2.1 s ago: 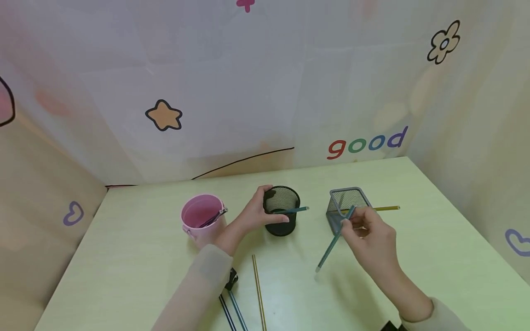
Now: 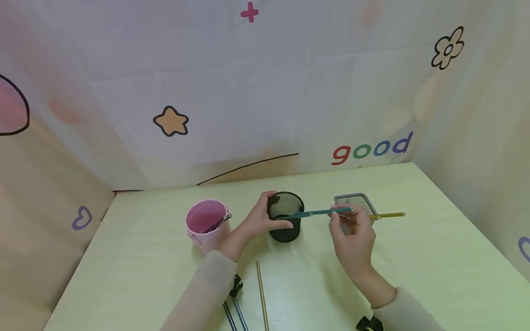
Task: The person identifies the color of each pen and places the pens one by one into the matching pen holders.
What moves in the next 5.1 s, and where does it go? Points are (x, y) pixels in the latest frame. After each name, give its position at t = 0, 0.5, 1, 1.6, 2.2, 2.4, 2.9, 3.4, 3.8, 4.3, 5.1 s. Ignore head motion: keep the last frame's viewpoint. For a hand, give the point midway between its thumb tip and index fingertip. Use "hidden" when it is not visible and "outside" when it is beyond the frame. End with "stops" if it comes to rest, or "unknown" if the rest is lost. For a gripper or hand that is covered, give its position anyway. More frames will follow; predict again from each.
teal pencil: (325, 212) (314, 214) (307, 214) (300, 214) (296, 215) stops
left hand: (285, 204) (285, 204) (285, 203) (285, 203) (285, 203) (286, 203) (286, 202) (280, 201) (271, 208) (260, 218) (256, 249)
right hand: (334, 208) (324, 211) (317, 210) (310, 210) (308, 213) (310, 214) (313, 213) (327, 224) (341, 231) (360, 228) (357, 219)

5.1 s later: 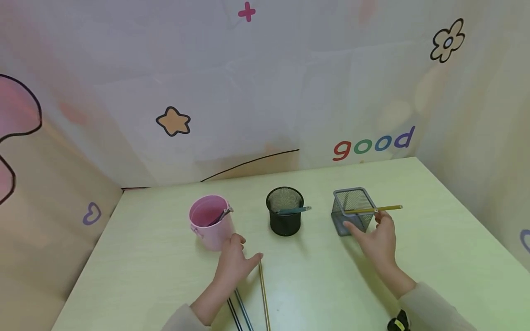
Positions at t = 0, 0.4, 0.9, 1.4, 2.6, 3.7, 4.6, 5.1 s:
yellow pencil: (264, 294) (264, 294) (264, 294) (261, 296) (263, 291) (282, 267) (305, 230) (329, 238)
left hand: (257, 243) (260, 256) (264, 264) (261, 265) (266, 257) (277, 244) (297, 225) (325, 241)
right hand: (357, 214) (351, 210) stops

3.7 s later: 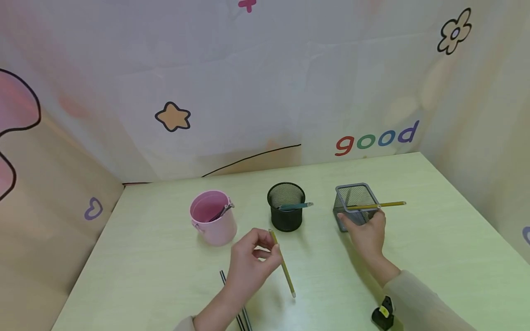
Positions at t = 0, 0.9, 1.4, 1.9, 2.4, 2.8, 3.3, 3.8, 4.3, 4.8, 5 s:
yellow pencil: (282, 264) (306, 229) (331, 237) (348, 230) (351, 221) (353, 216) (355, 212) (356, 208) (377, 206) stops
left hand: (278, 242) (299, 226) (326, 242) (343, 235) (348, 223) (352, 218) (352, 210) (351, 204) (349, 202) stops

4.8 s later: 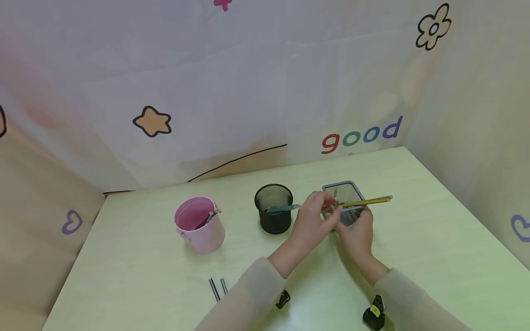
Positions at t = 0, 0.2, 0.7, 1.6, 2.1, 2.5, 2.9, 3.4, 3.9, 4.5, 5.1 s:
teal pencil: (224, 286) (224, 286) (224, 286) (224, 286) (224, 286) (224, 286) (224, 286) (224, 286) (233, 326) (228, 325) (221, 324)
left hand: (335, 203) (334, 203) (335, 203) (308, 214) (278, 236) (254, 252) (240, 269) (231, 281) (229, 286) stops
right hand: (341, 206) (340, 205) (343, 212) (317, 223) (299, 215) (292, 208) (286, 205) (282, 201) stops

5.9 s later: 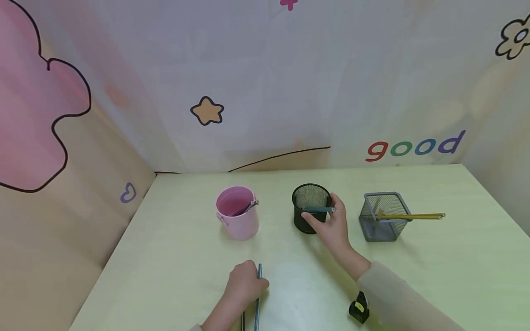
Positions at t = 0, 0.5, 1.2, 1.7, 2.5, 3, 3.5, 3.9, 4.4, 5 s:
teal pencil: (258, 303) (259, 298) (263, 289) (271, 255) (273, 217) (283, 202) (297, 203) (301, 205) (305, 208) (309, 209)
left hand: (261, 275) (264, 270) (266, 256) (270, 233) (267, 210) (277, 196) (292, 198) (298, 202) (300, 204) (302, 207)

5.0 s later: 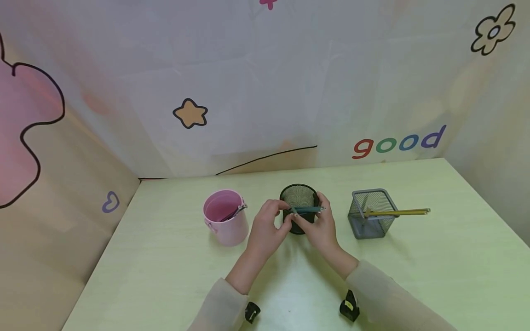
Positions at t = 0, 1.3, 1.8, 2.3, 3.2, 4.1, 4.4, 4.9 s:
black striped pencil: (223, 326) (223, 326) (223, 326) (223, 326) (223, 326) (223, 326) (220, 313) (224, 312)
left hand: (291, 209) (281, 213) (264, 224) (236, 240) (235, 268) (242, 291) (237, 296) (237, 303)
right hand: (305, 200) (309, 207) (300, 221) (289, 222) (263, 211) (239, 205) (236, 205) (234, 206)

